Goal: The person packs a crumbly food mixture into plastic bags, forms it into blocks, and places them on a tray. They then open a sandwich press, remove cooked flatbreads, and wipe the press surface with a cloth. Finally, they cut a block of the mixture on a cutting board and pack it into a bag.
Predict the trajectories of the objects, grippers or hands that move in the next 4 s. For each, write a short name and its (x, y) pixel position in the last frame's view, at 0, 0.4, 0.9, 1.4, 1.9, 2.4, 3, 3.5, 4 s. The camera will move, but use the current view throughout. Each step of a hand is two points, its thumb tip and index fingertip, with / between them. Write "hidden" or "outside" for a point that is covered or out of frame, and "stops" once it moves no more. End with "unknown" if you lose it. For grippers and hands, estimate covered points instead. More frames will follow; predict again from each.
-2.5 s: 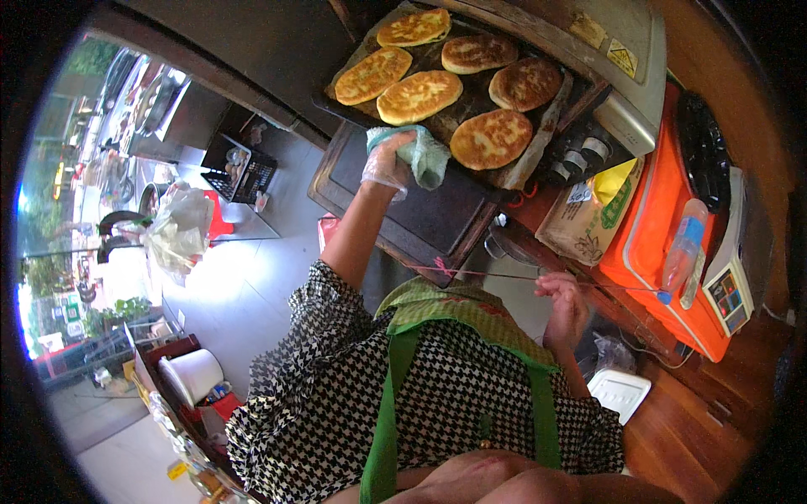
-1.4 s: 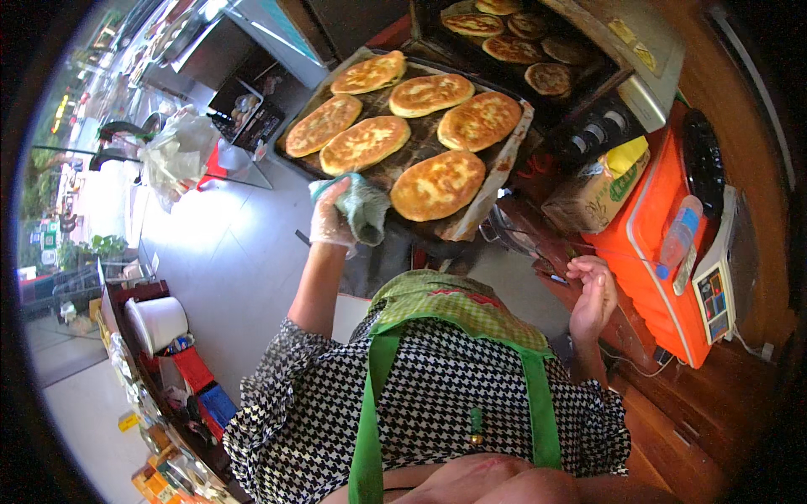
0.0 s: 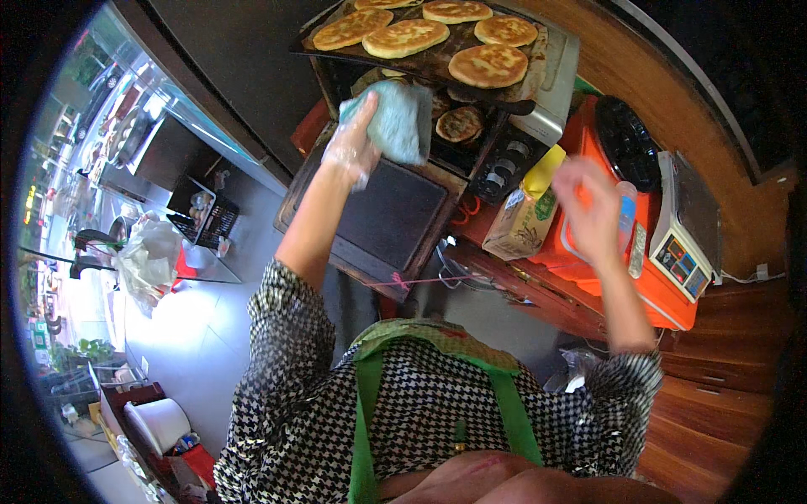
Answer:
light teal cloth: (395, 121) (341, 219) (332, 234) (345, 193) (358, 145) (359, 169) (390, 197) (394, 202) (410, 183)
golden oval flatbread: (488, 66) (504, 59) (534, 75) (471, 66) (477, 65) stops
left hand: (369, 97)/(386, 96) (315, 198)/(329, 195) (303, 218)/(319, 214) (329, 202)/(326, 200) (339, 151)/(344, 144) (352, 173)/(355, 167) (379, 186)/(391, 173) (390, 189)/(403, 182) (420, 183)/(419, 175)
right hand: (552, 182)/(553, 176) (510, 65)/(482, 33) (529, 75)/(521, 60) (515, 85)/(509, 68) (488, 51)/(477, 31) (577, 249)/(585, 218) (420, 248)/(428, 183) (410, 217)/(400, 208) (414, 288)/(408, 241)

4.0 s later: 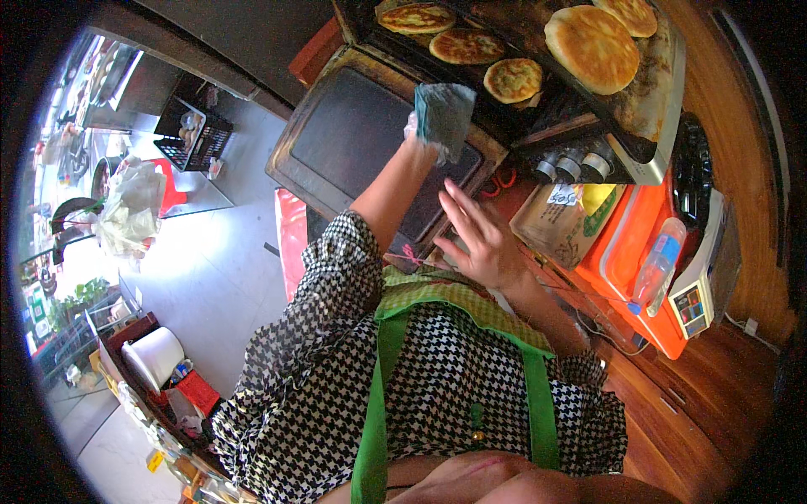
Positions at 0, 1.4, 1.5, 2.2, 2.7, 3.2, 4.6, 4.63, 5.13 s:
dark baking tray of flatbreads: (473, 43) (407, 129) (410, 129) (404, 129) (414, 108) (442, 30) (447, 16) stops
light teal cloth: (444, 116) (371, 188) (364, 192) (362, 189) (375, 164) (428, 58) (443, 54) (443, 53) (441, 72)
left hand: (455, 119)/(454, 109) (368, 177)/(377, 177) (360, 177)/(367, 174) (358, 178)/(364, 175) (377, 160)/(379, 155) (414, 57)/(423, 52) (439, 63)/(434, 61) (438, 65)/(433, 61) (431, 72)/(433, 66)
right hand: (441, 242)/(447, 194) (517, 299)/(511, 288) (517, 299)/(511, 288) (506, 307)/(506, 290) (505, 303)/(500, 287) (495, 292)/(487, 277) (488, 298)/(486, 282) (487, 298)/(486, 282) (486, 283)/(493, 260)

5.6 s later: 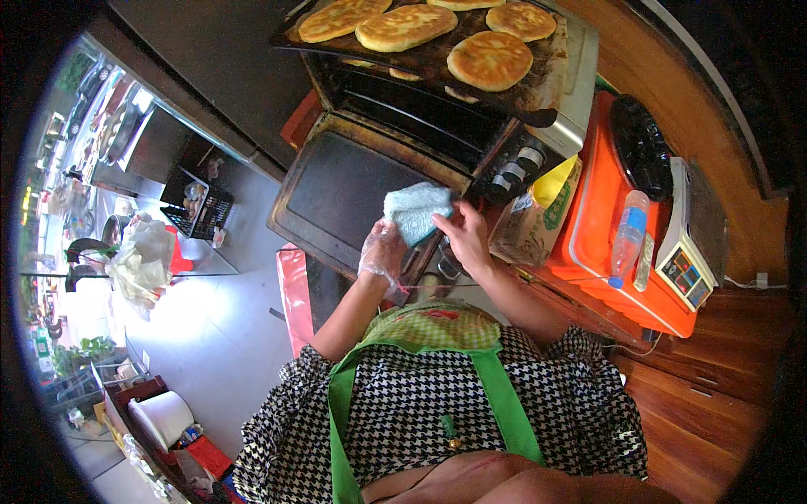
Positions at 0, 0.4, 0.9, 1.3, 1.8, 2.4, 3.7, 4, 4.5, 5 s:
dark baking tray of flatbreads: (439, 37) (439, 37) (432, 28) (421, 59) (354, 184) (383, 176) (368, 176) (381, 170) (380, 175) (402, 125)
light teal cloth: (417, 210) (389, 152) (433, 50) (389, 86) (292, 259) (363, 229) (338, 235) (352, 230) (354, 235) (405, 163)
golden oval flatbread: (489, 60) (489, 60) (493, 56) (458, 98) (358, 262) (409, 225) (388, 226) (400, 221) (402, 226) (447, 155)
left hand: (396, 218)/(401, 211) (414, 148)/(411, 131) (424, 53)/(420, 42) (373, 95)/(370, 83) (289, 289)/(277, 255) (353, 235)/(356, 218) (328, 246)/(334, 225) (341, 240)/(346, 222) (344, 244)/(349, 227) (395, 163)/(396, 156)
right hand: (433, 215)/(439, 206) (391, 257)/(394, 228) (459, 287)/(473, 269) (452, 297)/(463, 281) (540, 265)/(535, 256) (556, 299)/(548, 286) (532, 320)/(532, 306) (532, 321)/(533, 306) (524, 323)/(524, 308) (528, 322)/(526, 310)

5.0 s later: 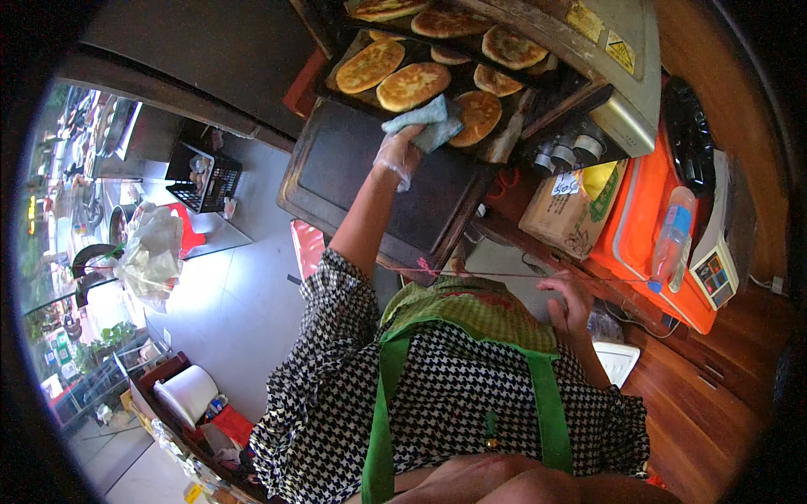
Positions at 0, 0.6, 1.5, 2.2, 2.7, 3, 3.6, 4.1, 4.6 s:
dark baking tray of flatbreads: (431, 86) (430, 47) (430, 47) (430, 47) hidden hidden hidden hidden hidden
light teal cloth: (429, 122) (436, 118) (685, 177) (685, 177) (685, 177) (685, 177) hidden hidden hidden
golden oval flatbread: (475, 118) (472, 65) (472, 65) hidden hidden hidden hidden hidden hidden
glass oven door: (385, 192) (385, 192) (367, 156) (368, 94) (372, 69) (347, 97) (363, 77) (533, 83) (533, 83)
plastic water bottle with blue label: (673, 236) (673, 236) (652, 198) (648, 98) (635, 44) (619, 71) hidden hidden hidden
red string: (426, 268) (426, 268) (408, 244) (454, 67) (518, 83) (453, 39) (480, 1) (631, 24) hidden
left hand: (418, 122)/(419, 114) (434, 128)/(431, 120) (331, 218)/(345, 205) (304, 159)/(319, 125) (305, 133)/(320, 81) (280, 177)/(294, 120) (284, 145)/(304, 86) (514, 139)/(500, 89) (444, 226)/(435, 203)
right hand: (546, 298)/(544, 285) (474, 242)/(493, 213) (632, 231)/(650, 219) unknown

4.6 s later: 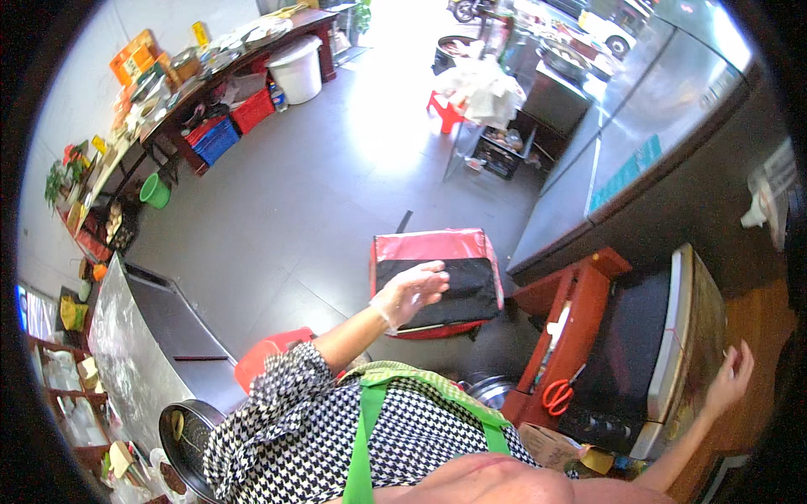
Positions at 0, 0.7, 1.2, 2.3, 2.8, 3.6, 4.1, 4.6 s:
long knife with black handle: hidden hidden hidden hidden (224, 169) (256, 181) (225, 214) (229, 220)
speckled beige food block: hidden hidden hidden hidden (184, 217) (217, 259) (220, 248) (219, 249)
left hand: (428, 275)/(440, 265) (311, 360)/(312, 341) (304, 347)/(303, 326) (278, 331)/(277, 317) (275, 349)/(281, 339) (212, 285)/(224, 308) (197, 261)/(199, 281) (206, 273)/(205, 282)
right hand: (736, 354)/(741, 347) (457, 294)/(458, 285) (514, 311)/(512, 315) (411, 243)/(420, 243) (289, 211)/(290, 204) (303, 200)/(299, 190) (294, 205)/(285, 195) (297, 209)/(289, 197)

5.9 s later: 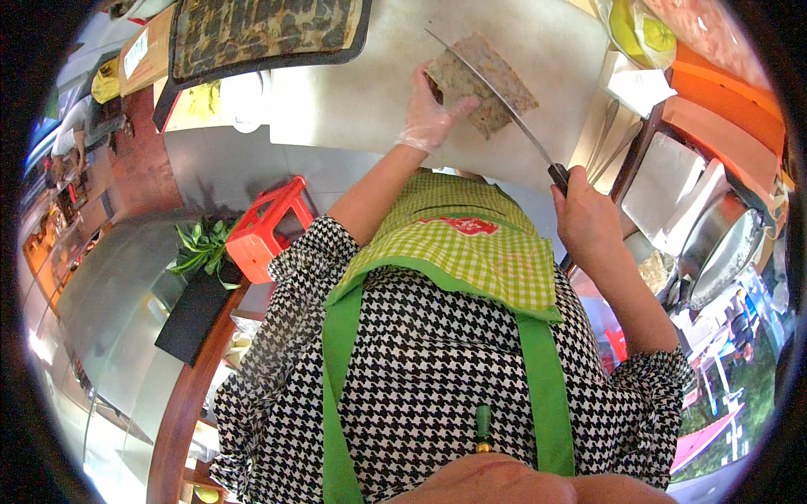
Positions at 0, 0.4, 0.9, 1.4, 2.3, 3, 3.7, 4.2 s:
long knife with black handle: (507, 107) (503, 104) (491, 116) (482, 116) (464, 118) (475, 137) (462, 117) (557, 197)
speckled beige food block: (482, 86) (488, 94) (452, 105) stops
left hand: (478, 104)/(436, 63) (486, 114)/(441, 69) (442, 40)/(415, 4) (454, 15)/outside (426, 18)/outside (423, 30)/(426, 9) (415, 26)/outside (461, 117)/(425, 111)
right hand: (553, 190)/(573, 188) (548, 186)/(568, 185) (529, 175)/(549, 174) (520, 170)/(539, 168) (524, 171)/(528, 165) (506, 169)/(515, 162) (503, 156)/(517, 149) (588, 262)/(597, 254)

